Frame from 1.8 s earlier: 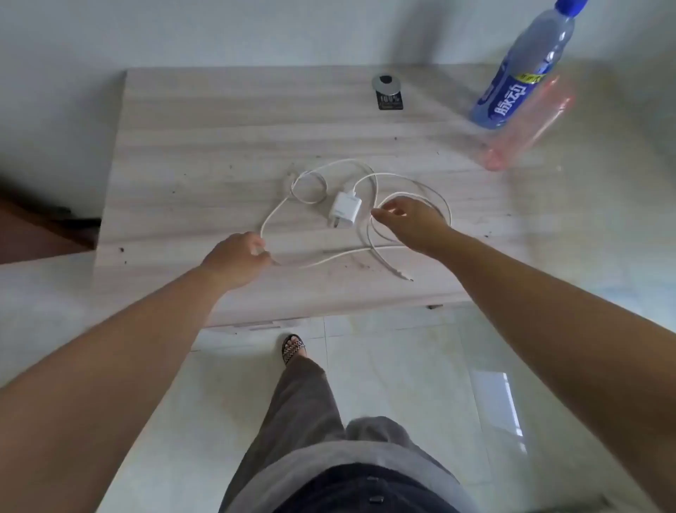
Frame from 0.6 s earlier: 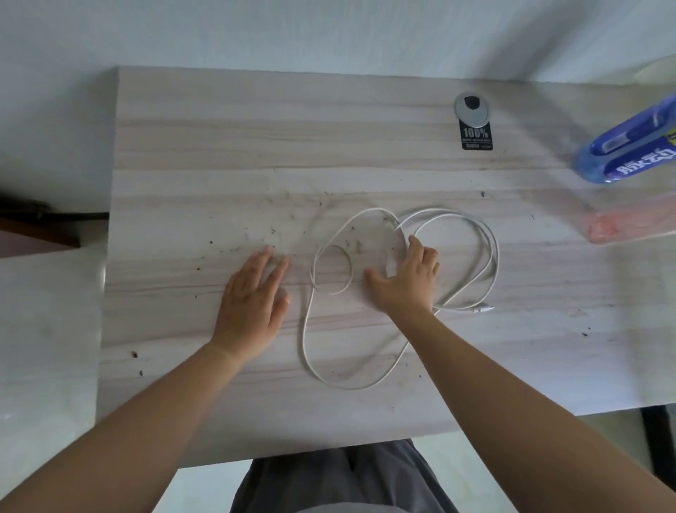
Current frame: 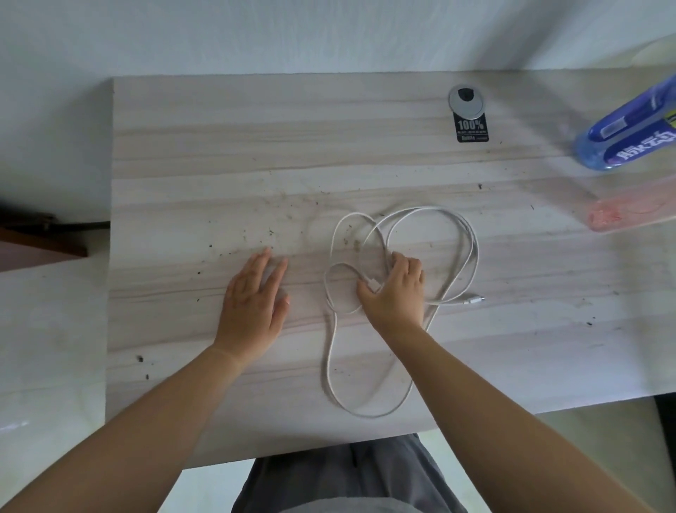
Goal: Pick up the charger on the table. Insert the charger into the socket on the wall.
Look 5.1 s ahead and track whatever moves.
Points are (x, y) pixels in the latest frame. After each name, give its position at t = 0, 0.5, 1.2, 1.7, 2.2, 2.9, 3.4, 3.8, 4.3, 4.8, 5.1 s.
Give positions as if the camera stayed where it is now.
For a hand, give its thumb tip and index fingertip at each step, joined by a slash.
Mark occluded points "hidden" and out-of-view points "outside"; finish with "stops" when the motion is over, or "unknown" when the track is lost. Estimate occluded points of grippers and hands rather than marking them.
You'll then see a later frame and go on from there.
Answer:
white charger with cable: (377, 283) (385, 292) (395, 315) (396, 330) (439, 362) outside outside outside outside outside hidden
left hand: (286, 295)/(281, 267) (283, 296)/(282, 265) (284, 297)/(282, 266) (286, 295)/(283, 264) (283, 345)/(262, 317) outside outside outside unknown
right hand: (361, 280)/(394, 255) (375, 296)/(386, 295) (391, 296)/(392, 293) (394, 288)/(397, 304) (427, 299)/(421, 322) outside outside outside unknown

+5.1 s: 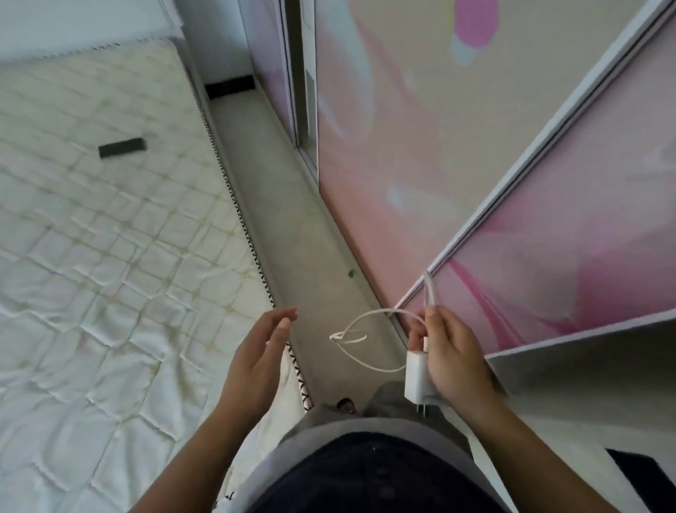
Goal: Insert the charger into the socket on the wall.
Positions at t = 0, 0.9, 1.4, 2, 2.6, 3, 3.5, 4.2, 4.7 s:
white charger with cable: (418, 377) (295, 118) (237, 36) outside outside outside outside outside outside
left hand: (283, 321)/(302, 312) (202, 108)/(212, 108) (147, 8)/(158, 16) outside outside outside outside outside outside
right hand: (426, 309)/(412, 335) (288, 87)/(282, 101) (235, 11)/(231, 24) outside outside outside outside outside outside

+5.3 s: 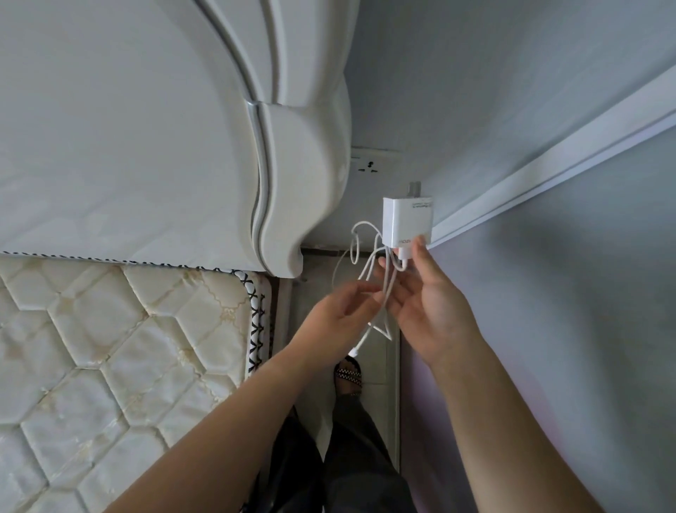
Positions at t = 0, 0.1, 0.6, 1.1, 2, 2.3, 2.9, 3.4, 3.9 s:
white charger with cable: (407, 221) (409, 218) (404, 228) (384, 216) (388, 217) (382, 198) (373, 184) (372, 187) (370, 176)
left hand: (382, 294)/(386, 286) (386, 302)/(389, 289) (333, 277)/(345, 284) (321, 255)/(332, 252) (356, 219)/(370, 218) (338, 230)/(362, 223) (323, 245)/(335, 232) (321, 246)/(333, 238) (313, 248)/(322, 241)
right hand: (409, 241)/(385, 243) (412, 238)/(387, 241) (395, 247)/(379, 255) (382, 240)/(380, 242) (376, 223)/(388, 214) (376, 201)/(375, 202) (371, 190)/(361, 194) (370, 192)/(357, 202) (365, 178)/(359, 200)

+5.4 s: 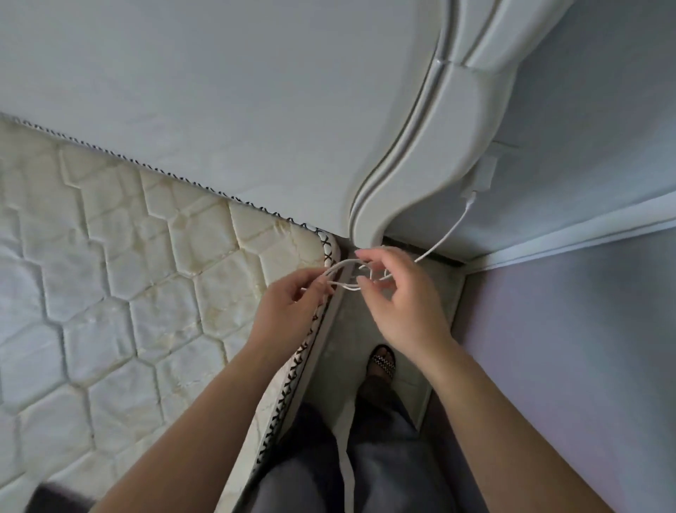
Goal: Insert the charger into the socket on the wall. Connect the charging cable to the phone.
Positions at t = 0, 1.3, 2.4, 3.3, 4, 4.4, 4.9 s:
white charger with cable: (483, 173) (37, 482) (72, 425) (154, 367) (65, 404) (66, 417) (65, 412)
black smartphone: (58, 500) (58, 500) (75, 457) (131, 368) (71, 411) (66, 428) (64, 420)
left hand: (324, 274)/(344, 271) (32, 508)/(41, 495) (64, 446)/(41, 465) (120, 370)/(121, 371) (45, 419)/(60, 409) (43, 436)/(55, 428) (41, 427)/(53, 422)
right hand: (360, 275)/(352, 254) (41, 464)/(48, 461) (65, 431)/(70, 431) (157, 366)/(158, 370) (72, 404)/(69, 402) (74, 416)/(71, 418) (72, 412)/(70, 411)

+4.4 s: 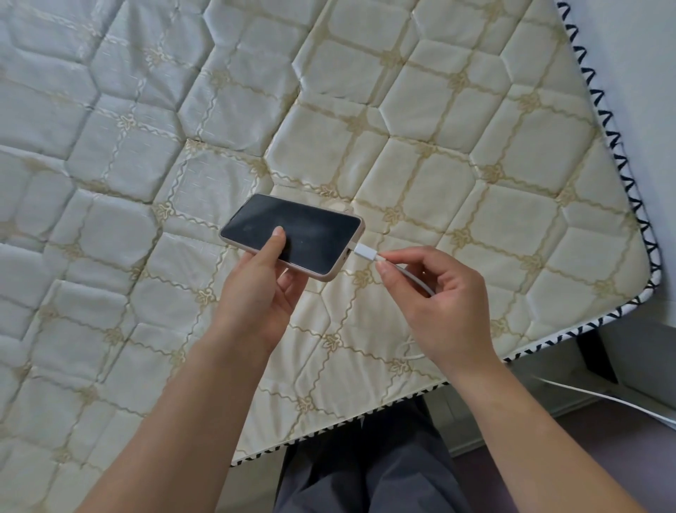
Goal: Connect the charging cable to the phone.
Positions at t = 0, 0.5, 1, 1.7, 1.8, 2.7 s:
white charger with cable: (371, 254) (378, 247) (379, 255) (405, 257) (407, 259) (389, 251)
black smartphone: (293, 235) (296, 223) (301, 226) (379, 183) (395, 178) (379, 186)
left hand: (282, 228)/(289, 227) (288, 216)/(292, 218) (296, 222)/(295, 217) (373, 189)/(376, 183) (388, 184)/(392, 177) (365, 229)/(369, 196)
right hand: (379, 262)/(380, 262) (389, 257)/(389, 255) (386, 260)/(387, 259) (404, 262)/(407, 267) (404, 262)/(408, 264) (386, 231)/(399, 215)

